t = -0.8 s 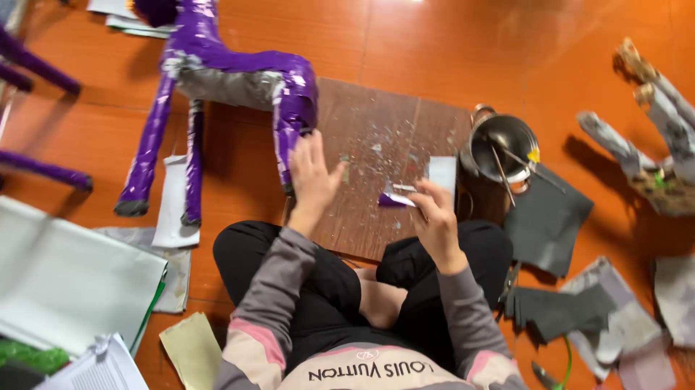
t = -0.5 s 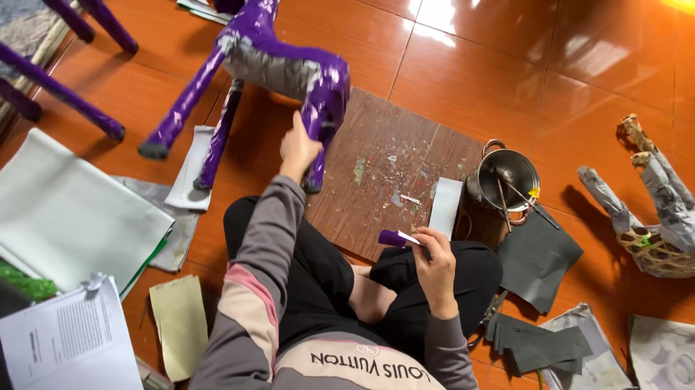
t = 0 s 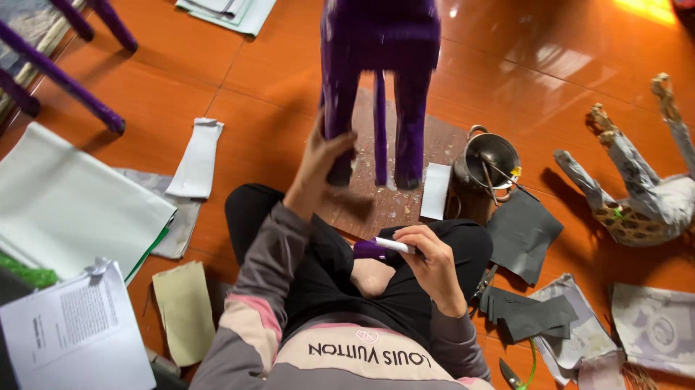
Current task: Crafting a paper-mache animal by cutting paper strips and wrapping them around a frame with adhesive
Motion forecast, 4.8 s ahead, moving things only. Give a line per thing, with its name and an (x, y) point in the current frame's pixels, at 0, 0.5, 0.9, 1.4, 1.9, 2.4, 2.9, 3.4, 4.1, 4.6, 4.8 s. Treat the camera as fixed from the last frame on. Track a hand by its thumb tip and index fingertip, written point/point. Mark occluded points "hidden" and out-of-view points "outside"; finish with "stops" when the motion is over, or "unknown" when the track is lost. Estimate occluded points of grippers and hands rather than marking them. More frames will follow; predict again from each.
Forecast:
purple paper-mache animal: (378, 43) (392, 88) (397, 78) (400, 74) (403, 75) (410, 83) (416, 83) (412, 85) (380, 38) (380, 38) (377, 44)
purple paper strip: (378, 249) (393, 151) (394, 123) (395, 122) (394, 123) (400, 134) (398, 127) hidden hidden hidden hidden
left hand: (358, 134)/(338, 106) (355, 167)/(333, 140) (385, 114)/(386, 89) (387, 107)/(393, 75) (387, 104)/(391, 69) (392, 130)/(354, 71) (390, 129)/(355, 71) (383, 138)/(346, 91) (362, 87)/(358, 87) (360, 95)/(356, 100) (359, 98)/(353, 100)
right hand: (394, 245)/(395, 243) (412, 122)/(419, 120) (403, 88)/(417, 83) (407, 93)/(407, 83) (394, 116)/(418, 75) (371, 182)/(381, 170) (386, 161)/(384, 142) (380, 131)/(388, 118) (378, 76)/(378, 74) (371, 70)/(373, 59) (358, 92)/(362, 92)

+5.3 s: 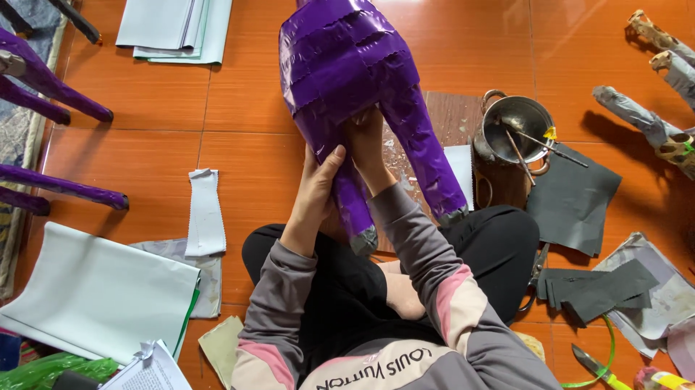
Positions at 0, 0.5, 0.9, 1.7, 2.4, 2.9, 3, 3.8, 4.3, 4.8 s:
purple paper-mache animal: (345, 65) (345, 68) (347, 70) (303, 44) (367, 73) (379, 54) (377, 66) (356, 101) (337, 89) (275, 41)
left hand: (343, 143)/(327, 127) (347, 137)/(298, 118) (349, 121)/(281, 93) (303, 146)/(308, 134) (342, 176)/(328, 160) (313, 169)/(287, 157) (292, 163)/(264, 152) (291, 173)/(273, 163) (292, 147)/(273, 108) (250, 113)/(238, 101)
right hand: (335, 112)/(348, 93) (342, 115)/(340, 120) (374, 109)/(368, 103) (339, 111)/(341, 100) (366, 215)/(381, 164) (407, 238)/(418, 178) (399, 201)/(413, 169) (383, 172)/(391, 162) (373, 201)/(375, 198) (381, 203)/(383, 196)

